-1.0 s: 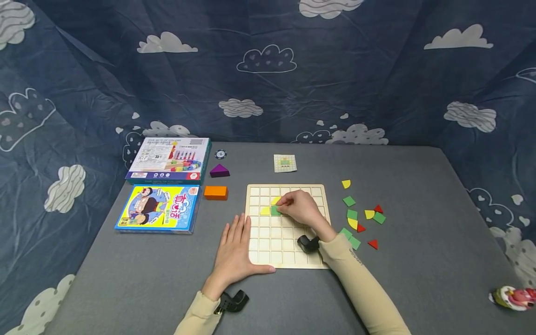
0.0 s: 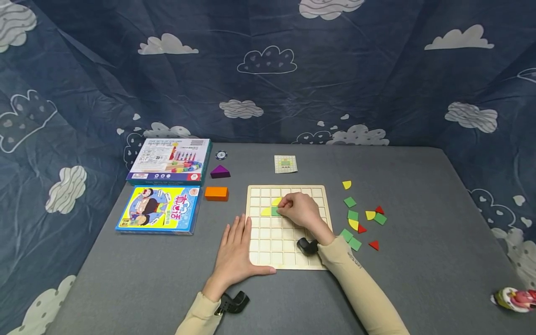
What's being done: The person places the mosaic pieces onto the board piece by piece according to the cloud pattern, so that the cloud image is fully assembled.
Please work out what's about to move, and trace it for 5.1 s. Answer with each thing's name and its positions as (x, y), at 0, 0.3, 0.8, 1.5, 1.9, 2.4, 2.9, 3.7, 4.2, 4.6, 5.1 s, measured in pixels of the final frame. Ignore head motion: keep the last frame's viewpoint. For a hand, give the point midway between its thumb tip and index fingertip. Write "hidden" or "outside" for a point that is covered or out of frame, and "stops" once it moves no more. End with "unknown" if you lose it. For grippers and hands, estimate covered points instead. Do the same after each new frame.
green square tile: (350, 202) (350, 202) (350, 202) (350, 202) (349, 201) (348, 201) (346, 200) (315, 199) (292, 204) (287, 210) (287, 210)
right hand: (286, 210) (287, 209) (314, 200) (356, 196) (358, 202) (356, 202) (355, 200) (323, 199) (301, 203) (296, 207) (295, 208)

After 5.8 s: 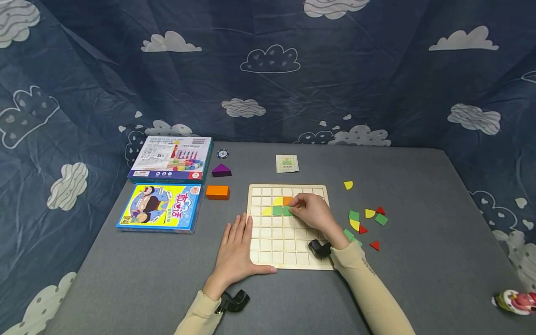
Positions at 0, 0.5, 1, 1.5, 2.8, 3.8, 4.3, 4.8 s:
green square tile: (354, 215) (354, 215) (354, 215) (354, 215) (353, 214) (347, 213) (339, 213) (312, 212)
right hand: (297, 207) (297, 208) (299, 209) (314, 213) (359, 214) (355, 213) (346, 212) (321, 210)

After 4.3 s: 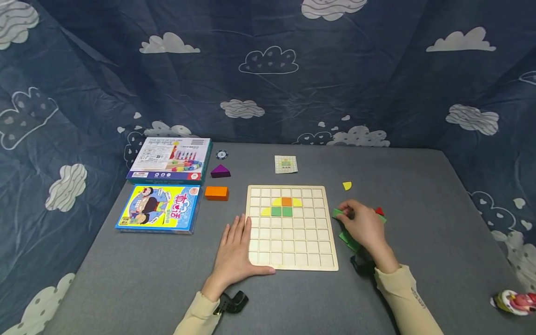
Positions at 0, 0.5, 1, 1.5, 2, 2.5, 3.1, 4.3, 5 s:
green square tile: (338, 213) (311, 213) (299, 212) stops
right hand: (345, 213) (319, 211) (308, 211) (306, 209) (306, 207) (306, 209) (307, 210) (354, 184) (355, 185)

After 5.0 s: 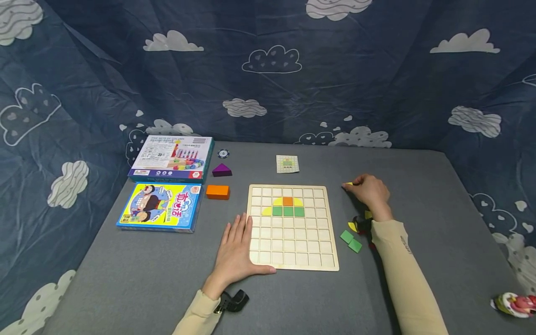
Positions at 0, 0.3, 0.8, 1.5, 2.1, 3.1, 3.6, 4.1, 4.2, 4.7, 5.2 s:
yellow quarter-circle tile: (350, 183) (349, 182) (349, 181) (349, 183) (336, 192) (309, 210) stops
right hand: (357, 185) (357, 185) (356, 183) (357, 185) (344, 193) (318, 210) stops

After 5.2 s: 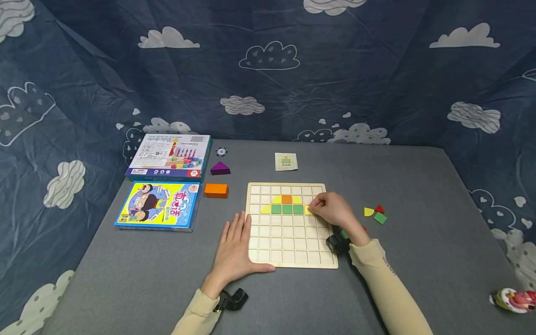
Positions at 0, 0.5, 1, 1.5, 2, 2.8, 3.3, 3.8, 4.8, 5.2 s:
yellow quarter-circle tile: (353, 223) (353, 223) (353, 223) (353, 223) (352, 223) (354, 223) (343, 218) (305, 219) (268, 217) (265, 218)
right hand: (317, 208) (320, 210) (340, 208) (360, 215) (359, 224) (360, 223) (347, 218) (312, 222) (277, 214) (275, 215)

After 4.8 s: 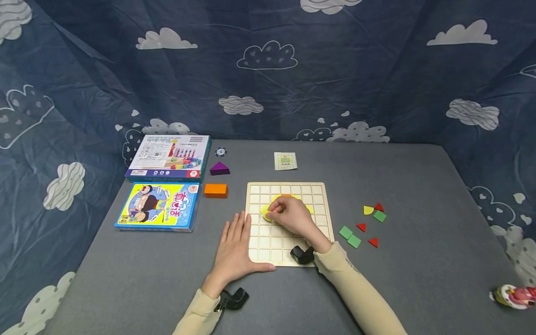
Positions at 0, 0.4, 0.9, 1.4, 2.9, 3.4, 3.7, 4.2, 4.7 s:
right hand: (276, 214) (274, 215) (274, 216) (275, 217) (343, 220) (352, 228) (351, 231) (350, 230) (346, 224)

